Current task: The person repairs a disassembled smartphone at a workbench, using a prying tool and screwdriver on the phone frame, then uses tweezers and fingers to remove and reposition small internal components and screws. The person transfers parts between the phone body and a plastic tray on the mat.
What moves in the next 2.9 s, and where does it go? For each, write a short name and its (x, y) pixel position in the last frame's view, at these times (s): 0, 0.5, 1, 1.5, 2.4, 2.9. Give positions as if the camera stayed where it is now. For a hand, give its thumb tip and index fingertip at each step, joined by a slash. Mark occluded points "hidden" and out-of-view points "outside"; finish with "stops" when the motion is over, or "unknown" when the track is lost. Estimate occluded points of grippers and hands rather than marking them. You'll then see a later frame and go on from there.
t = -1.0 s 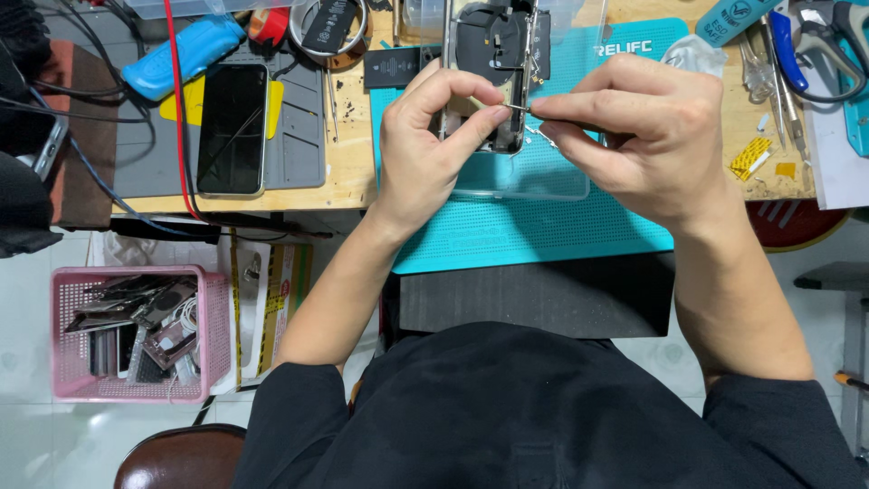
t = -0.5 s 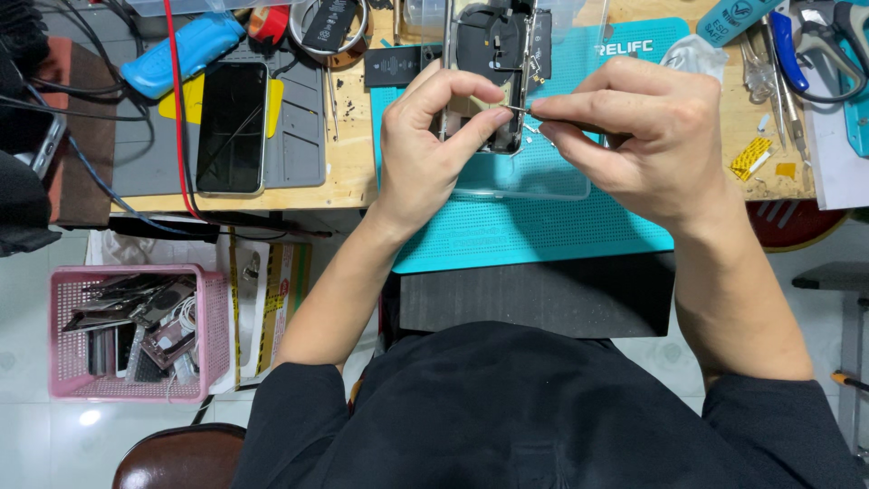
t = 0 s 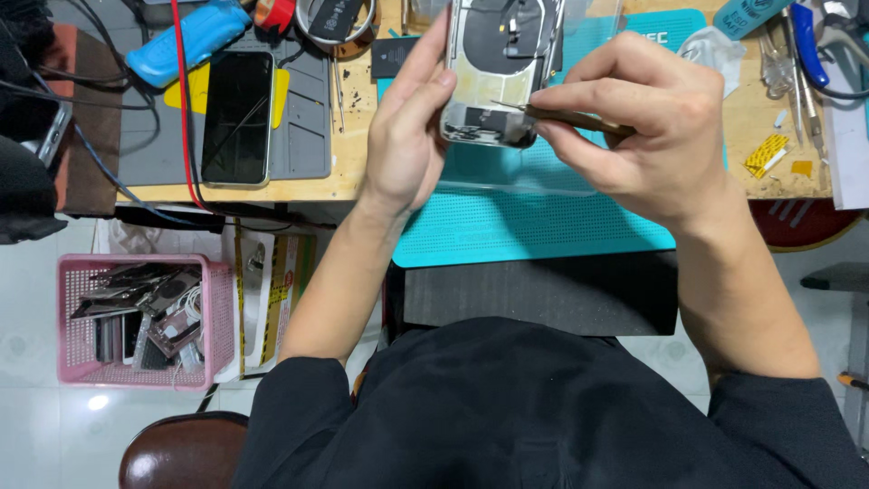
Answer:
open smartphone frame: (500, 62) (512, 77) (511, 80) (509, 87) (499, 95) (500, 97)
metal tweezers: (570, 118) (551, 110) (493, 128) (493, 133) (488, 130) (487, 140)
left hand: (446, 74)/(460, 12) (450, 79)/(484, 45) (460, 97)/(491, 43) (452, 99)/(486, 53) (443, 122)/(486, 63) (447, 124)/(487, 61)
right hand: (543, 121)/(540, 96) (521, 125)/(511, 124) (514, 129)/(513, 125) (510, 139)/(510, 130) (519, 133)/(516, 128) (510, 140)/(513, 141)

